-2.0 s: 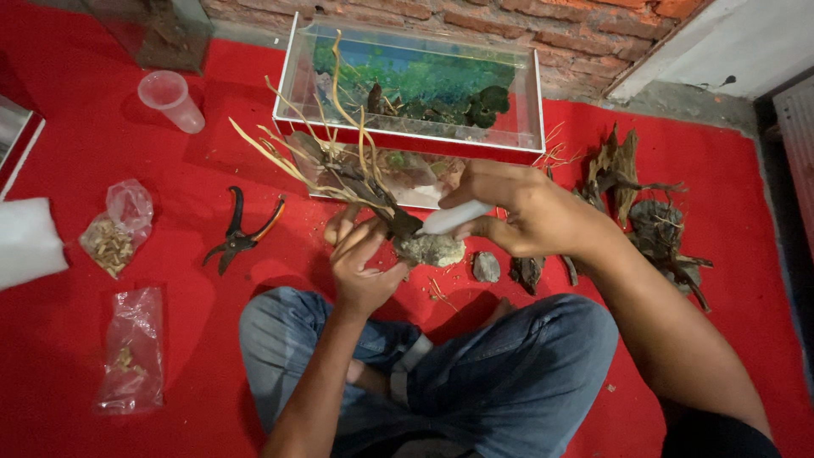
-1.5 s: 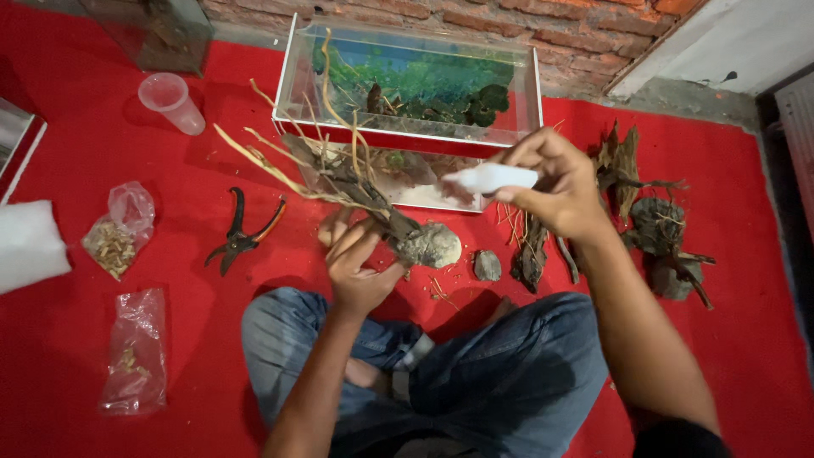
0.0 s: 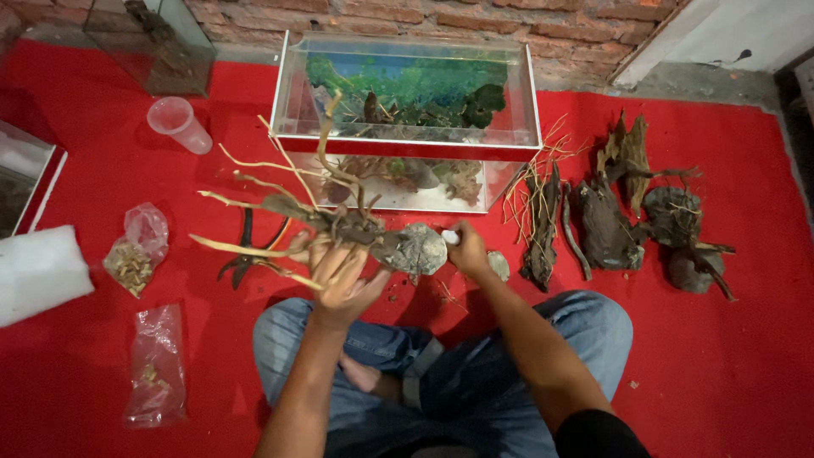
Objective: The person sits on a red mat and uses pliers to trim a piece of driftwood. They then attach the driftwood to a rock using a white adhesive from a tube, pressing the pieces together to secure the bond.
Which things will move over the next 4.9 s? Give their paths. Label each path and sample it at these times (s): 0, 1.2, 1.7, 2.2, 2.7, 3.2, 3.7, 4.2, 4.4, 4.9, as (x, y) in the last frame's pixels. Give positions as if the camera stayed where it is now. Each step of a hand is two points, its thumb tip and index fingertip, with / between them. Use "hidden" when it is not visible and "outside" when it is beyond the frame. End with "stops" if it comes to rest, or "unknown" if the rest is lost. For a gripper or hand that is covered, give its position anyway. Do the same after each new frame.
branching driftwood on a grey rock base: (364, 234) (373, 226) (381, 228) (393, 230) (407, 227) (407, 226) (404, 233) (409, 228) (408, 224) (402, 221)
left hand: (393, 267)/(374, 263) (396, 263)/(382, 258) (398, 258)/(384, 255) (403, 260)/(390, 261) (408, 264)/(400, 250) (403, 258)/(399, 244) (403, 271)/(396, 262) (414, 275)/(403, 251) (421, 262)/(405, 246) (417, 245)/(402, 237)
right hand: (442, 248)/(451, 238) (441, 251)/(451, 236) (443, 258)/(456, 231) (477, 297)/(471, 250) (426, 296)/(417, 238) (422, 287)/(416, 232) (422, 292)/(419, 247) (425, 281)/(427, 238) stops

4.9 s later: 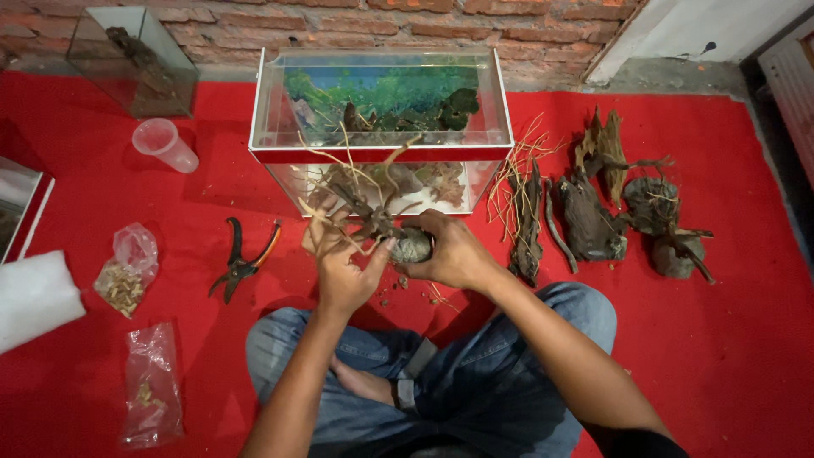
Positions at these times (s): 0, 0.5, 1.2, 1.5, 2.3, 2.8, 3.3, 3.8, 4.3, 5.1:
branching driftwood on a grey rock base: (380, 221) (376, 215) (361, 206) (351, 211) (345, 232) (337, 231) (336, 227) (353, 220) (363, 222) (361, 219)
white glue bottle: (435, 238) (435, 238) (435, 238) (435, 238) (435, 238) (437, 238) (428, 230) (435, 226) (408, 237) (394, 239)
left hand: (395, 244)/(380, 238) (390, 244)/(378, 239) (394, 278)/(368, 231) (385, 248)/(367, 233) (387, 277)/(376, 249) (376, 274)/(371, 256) (372, 260)/(376, 252) (381, 261)/(383, 246) (388, 269)/(387, 255) (390, 267)/(390, 251)
right hand: (401, 277)/(402, 233) (400, 272)/(402, 229) (378, 274)/(406, 232) (371, 297)/(400, 237) (440, 268)/(446, 220) (439, 266)/(441, 234) (419, 245)/(427, 237) (432, 255)/(432, 221) (410, 257)/(406, 230) (401, 261)/(402, 235)

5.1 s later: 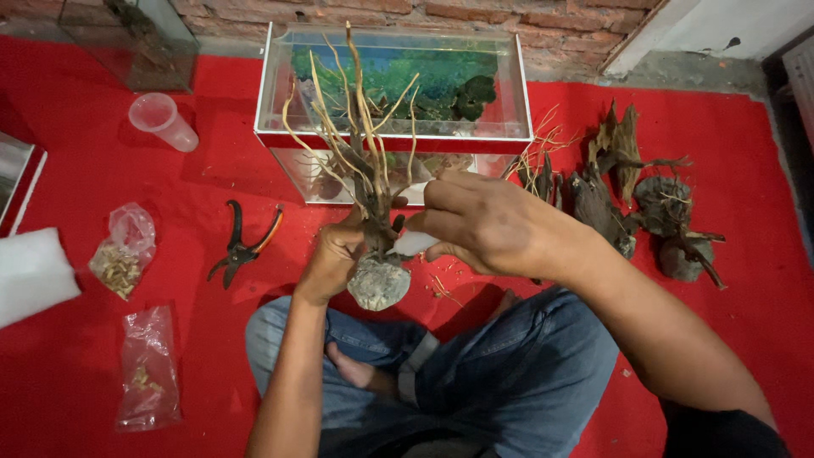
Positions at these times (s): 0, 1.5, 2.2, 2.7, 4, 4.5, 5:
white glue bottle: (415, 243) (410, 244) (454, 222) (452, 228) (428, 238) (429, 236) (434, 233)
left hand: (403, 267)/(403, 250) (408, 260)/(406, 252) (403, 269)/(406, 249) (409, 281)/(404, 246) (421, 275)/(408, 258) (414, 276)/(403, 257) (411, 272)/(404, 256)
right hand: (421, 267)/(421, 237) (416, 274)/(431, 246) (473, 229)/(453, 214) (464, 238)/(450, 226) (413, 260)/(418, 235) (414, 257)/(419, 234) (425, 253)/(430, 225)

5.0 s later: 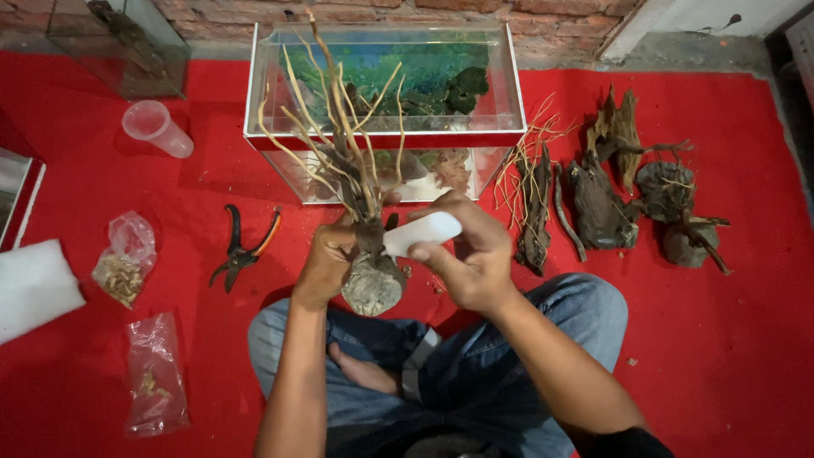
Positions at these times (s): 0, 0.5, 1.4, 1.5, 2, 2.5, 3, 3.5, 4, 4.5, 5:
branching driftwood on a grey rock base: (365, 215) (361, 221) (355, 227) (355, 228) (355, 227) (360, 227) (350, 225) (351, 220) (369, 202) (373, 206) (364, 207)
white glue bottle: (422, 233) (465, 207) (451, 220) (449, 224) stops
left hand: (403, 272)/(396, 256) (387, 273)/(385, 258) (376, 269)/(378, 266) (384, 273)/(384, 266) (388, 282)/(379, 269) (387, 279)/(379, 264) (379, 275)/(370, 272) (369, 264)/(356, 258) (375, 235)/(367, 224) (386, 251)/(369, 220) (395, 239)/(383, 224)
right hand: (414, 253)/(419, 224) (476, 216)/(477, 196) (447, 228)/(457, 221) (447, 237)/(457, 226) (445, 235)/(455, 224) (440, 237)/(456, 220) (439, 243)/(462, 216) (453, 260)/(475, 232) (385, 280)/(400, 212) (389, 270)/(401, 214) (393, 272)/(399, 213)

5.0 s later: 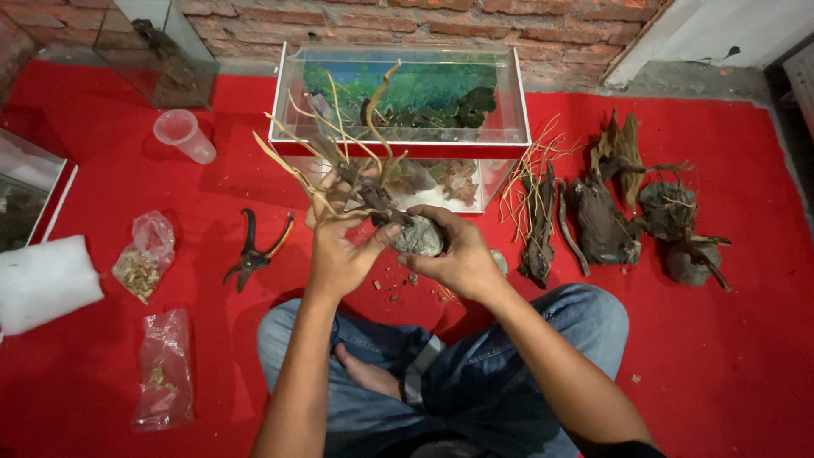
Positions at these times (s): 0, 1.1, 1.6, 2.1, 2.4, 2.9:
branching driftwood on a grey rock base: (379, 204) (426, 200) (405, 166) (367, 182) stops
left hand: (407, 232)/(396, 218) (410, 234)/(406, 213) (383, 208)/(397, 212) (359, 214)/(360, 236) (369, 221)/(375, 235) (366, 215)/(377, 232)
right hand: (403, 267)/(410, 212) (411, 254)/(416, 205) (388, 232)/(407, 183) (403, 195)/(400, 157) (381, 212)/(372, 179) (380, 204)/(379, 175)

